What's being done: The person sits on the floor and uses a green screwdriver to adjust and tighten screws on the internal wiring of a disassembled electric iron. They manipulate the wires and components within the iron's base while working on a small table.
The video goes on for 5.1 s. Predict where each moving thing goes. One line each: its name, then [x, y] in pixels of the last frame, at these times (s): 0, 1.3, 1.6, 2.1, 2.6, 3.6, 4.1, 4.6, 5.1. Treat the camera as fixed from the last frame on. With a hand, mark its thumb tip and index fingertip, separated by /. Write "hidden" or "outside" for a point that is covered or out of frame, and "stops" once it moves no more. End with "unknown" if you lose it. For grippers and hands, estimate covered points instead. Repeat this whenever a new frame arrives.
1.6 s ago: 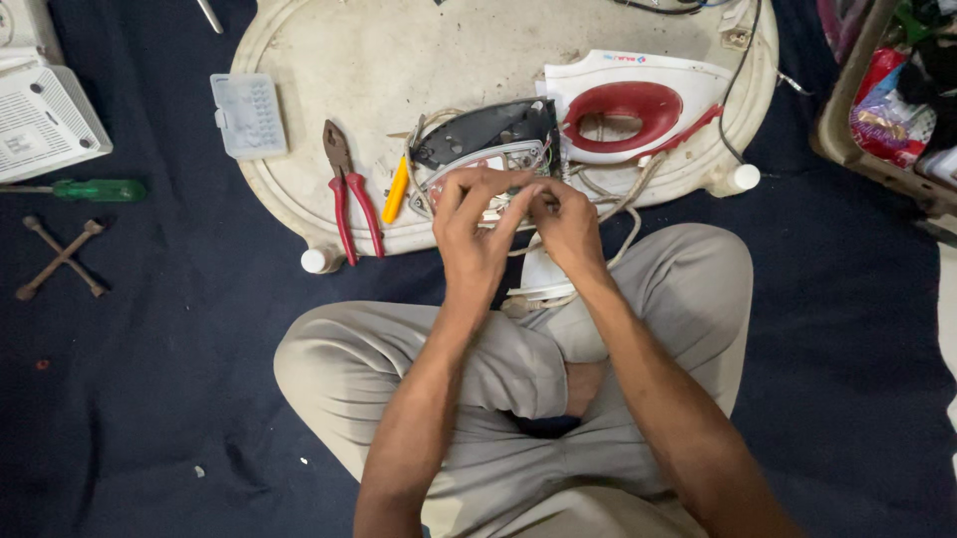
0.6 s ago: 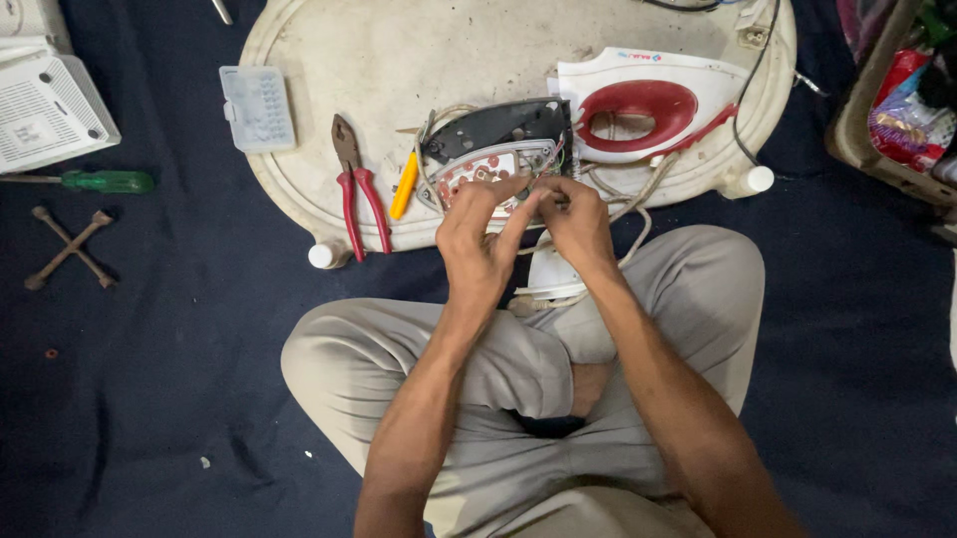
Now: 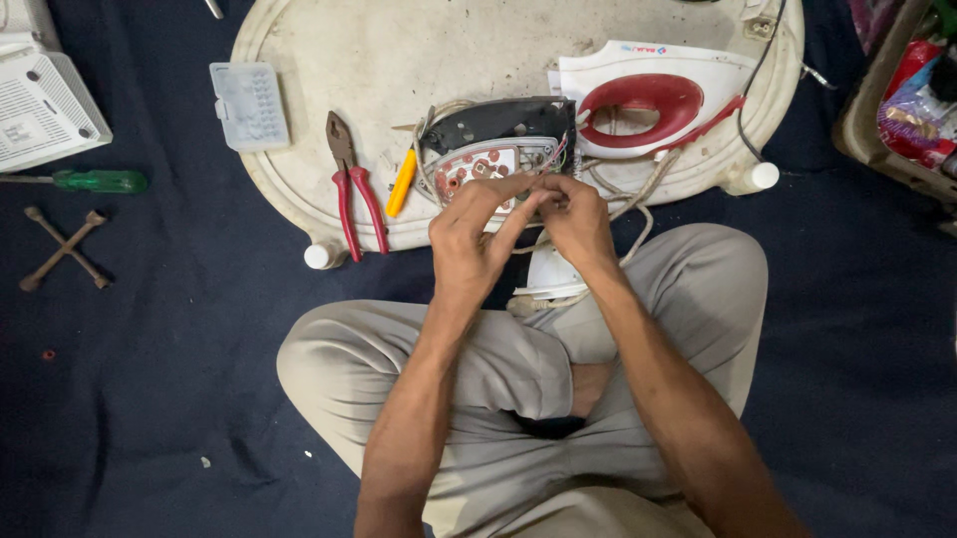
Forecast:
small light-green screwdriver: hidden [466, 172] [452, 179] [458, 180] [456, 179] [453, 184] [453, 181] [452, 185] [494, 170]
bundle of thin coloured iron wires: [558, 155] [557, 159] [550, 164] [539, 167] [540, 168] [550, 153] stops
left hand: [536, 201]/[526, 180] [440, 167]/[437, 152] [417, 174]/[426, 167] [426, 174]/[433, 164] [425, 173]/[428, 164] [424, 179]/[426, 172] [422, 178]/[423, 171] [420, 181]/[421, 174] [520, 166]/[512, 161]
right hand: [541, 194]/[539, 181] [563, 190]/[569, 147] [557, 172]/[555, 152] [540, 150]/[535, 136] [549, 162]/[546, 141] [551, 168]/[551, 155] [553, 169]/[558, 158] [564, 165]/[570, 158] [547, 175]/[557, 166]

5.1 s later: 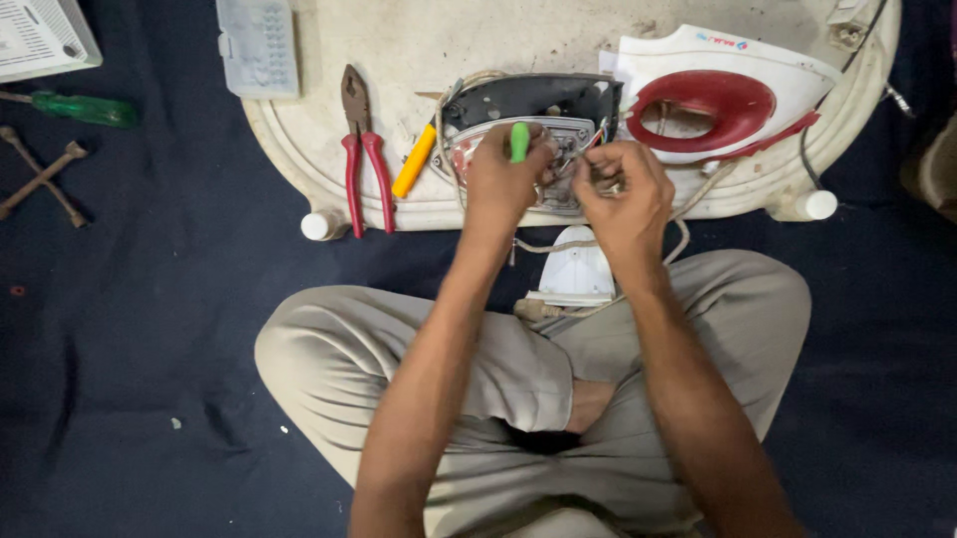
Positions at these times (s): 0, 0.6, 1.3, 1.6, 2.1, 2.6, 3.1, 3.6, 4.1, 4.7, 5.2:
small light-green screwdriver: [519, 146] [530, 166] [542, 170] [541, 170] [535, 169] [534, 170] [537, 170] [533, 171] [522, 169] stops
left hand: [550, 146]/[541, 137] [553, 157]/[548, 143] [565, 159]/[553, 145] [563, 154]/[552, 146] [559, 153]/[550, 146] [557, 155]/[550, 148] [558, 158]/[551, 152] [554, 157]/[547, 159] [552, 155]/[551, 153] stops

